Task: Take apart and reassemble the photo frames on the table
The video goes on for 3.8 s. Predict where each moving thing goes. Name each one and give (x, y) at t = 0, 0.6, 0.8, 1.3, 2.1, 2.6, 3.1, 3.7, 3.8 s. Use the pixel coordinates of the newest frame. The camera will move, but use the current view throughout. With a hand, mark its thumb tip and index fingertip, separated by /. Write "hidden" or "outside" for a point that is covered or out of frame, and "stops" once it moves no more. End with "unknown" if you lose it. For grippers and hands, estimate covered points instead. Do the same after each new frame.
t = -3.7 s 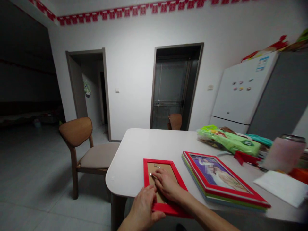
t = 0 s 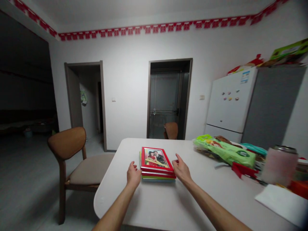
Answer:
red photo frame: (156, 160) (156, 160) (156, 160) (156, 162) (185, 224) (173, 223) (172, 224) (169, 224) (169, 223)
brown backing board: hidden hidden hidden hidden outside (175, 227) (172, 228) (170, 227) (169, 226)
left hand: (143, 168)/(138, 158) (161, 147)/(162, 148) (146, 142)/(157, 162) (149, 176)/(153, 186) outside outside outside/(153, 205) (149, 222)/(147, 199) (149, 224)/(146, 200)
right hand: (172, 159)/(173, 153) (170, 151)/(165, 151) (170, 146)/(168, 165) (158, 178)/(154, 170) (208, 217)/(191, 201) (192, 220)/(182, 208) (185, 213)/(179, 208) (152, 207)/(150, 211) (150, 204)/(150, 210)

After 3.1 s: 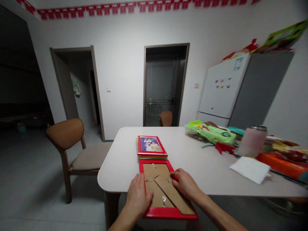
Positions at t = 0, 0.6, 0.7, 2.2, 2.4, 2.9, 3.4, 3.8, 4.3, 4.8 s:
brown backing board: (162, 186) (160, 186) (159, 186) (159, 186) (157, 182) (122, 181) (123, 182) (116, 181) stops
photo of couple with red dress: hidden hidden hidden hidden hidden (160, 185) (160, 185) (166, 183) (144, 175) (143, 184)
left hand: (154, 195)/(148, 176) (145, 188)/(143, 173) (145, 189)/(143, 173) (146, 188)/(141, 173) (148, 183)/(145, 173) (117, 172)/(118, 175) (121, 175)/(119, 165) (171, 207)/(160, 182) (140, 181)/(137, 165) (129, 196)/(126, 181)
right hand: (174, 180)/(169, 177) (147, 178)/(146, 181) (146, 176)/(145, 180) (164, 187)/(158, 176) (161, 181)/(156, 172) (168, 176)/(166, 169) (173, 180)/(170, 171) (178, 174)/(176, 164) (176, 171)/(174, 164) (178, 176)/(176, 173)

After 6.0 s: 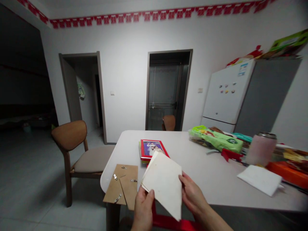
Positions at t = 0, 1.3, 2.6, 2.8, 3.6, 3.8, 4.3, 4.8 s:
red photo frame: (171, 217) (169, 194) (168, 190) (168, 190) (166, 191) (166, 192) (167, 193) (164, 190)
brown backing board: (122, 185) (122, 185) (124, 182) (145, 185) (165, 189) (166, 190) (166, 190) (163, 187)
photo of couple with red dress: (164, 183) (167, 190) (163, 180) (163, 180) hidden hidden hidden hidden
left hand: (153, 188)/(151, 177) outside/(166, 201) (112, 202)/(118, 182) (137, 207)/(140, 184) outside/(164, 199) outside/(164, 198) outside/(164, 200) (166, 230)/(162, 198)
right hand: (175, 175)/(173, 167) (170, 177)/(169, 168) (131, 197)/(127, 179) (161, 201)/(152, 183) (178, 192)/(172, 185) (177, 186)/(173, 186) (179, 193)/(173, 185) (175, 227)/(164, 207)

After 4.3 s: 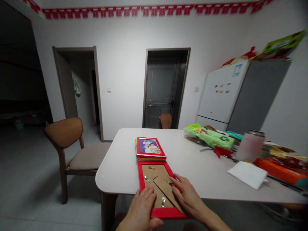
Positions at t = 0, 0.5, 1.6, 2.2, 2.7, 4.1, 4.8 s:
red photo frame: (160, 187) (157, 185) (156, 186) (156, 188) (158, 186) (151, 143) (151, 142)
left hand: (163, 226)/(157, 194) (159, 223)/(155, 192) (154, 226)/(154, 195) outside/(151, 195) (167, 205)/(169, 202) (141, 150)/(140, 149) (141, 151)/(141, 150)
right hand: (172, 188)/(166, 180) (167, 220)/(157, 201) (147, 185)/(145, 186) (150, 165)/(151, 167) (162, 161)/(161, 165) (160, 143)/(160, 143) (159, 147)/(158, 149)

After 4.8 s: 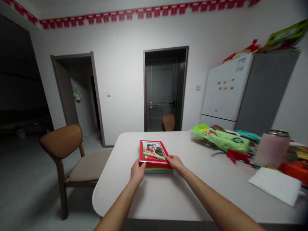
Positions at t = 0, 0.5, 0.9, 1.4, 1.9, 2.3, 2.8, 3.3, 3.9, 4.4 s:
red photo frame: (154, 153) (191, 162) (211, 177) (214, 182) stops
red photo frame: (156, 166) (156, 166) (156, 166) (158, 158) (156, 159) (168, 189) outside outside (175, 224) (173, 221)
brown backing board: hidden hidden hidden hidden hidden hidden (179, 209) (173, 208) (171, 206) (169, 205)
photo of couple with red dress: (154, 151) (190, 159) (210, 176) (213, 181) stops
purple wedding photo: (154, 155) (154, 155) (154, 155) (155, 154) (155, 157) (164, 172) hidden hidden hidden hidden
left hand: (144, 163)/(144, 160) (183, 176)/(183, 168) (213, 209)/(203, 185) (158, 168)/(152, 157) (144, 162)/(141, 160) (157, 182)/(155, 172) outside/(203, 218) outside/(171, 224) outside/(167, 220) outside
right hand: (165, 157)/(163, 159) (212, 169)/(208, 160) (237, 183)/(232, 176) (200, 173)/(198, 168) (157, 172)/(153, 164) (170, 207)/(161, 185) (202, 204)/(188, 184) (188, 194)/(184, 183) (183, 201)/(178, 188) (181, 195)/(176, 192)

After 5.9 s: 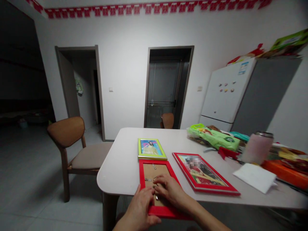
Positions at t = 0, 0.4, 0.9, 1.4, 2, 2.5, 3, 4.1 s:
brown backing board: (160, 183) (159, 184) (158, 185) (158, 184) (123, 178) (124, 181) (118, 181) (118, 181)
purple wedding photo: hidden hidden hidden hidden (161, 185) (161, 185) (159, 175) (140, 182)
left hand: (159, 227)/(159, 197) (160, 229)/(156, 193) (158, 224)/(155, 191) (154, 205)/(150, 184) (114, 177)/(113, 169) (116, 180)/(115, 168) (171, 194)/(174, 176) (126, 193)/(126, 182)
right hand: (156, 187)/(152, 184) (150, 173)/(149, 174) (156, 171)/(155, 164) (168, 187)/(164, 179) (160, 177)/(158, 171) (178, 181)/(176, 172) (174, 172)/(176, 161) (169, 179)/(167, 170)

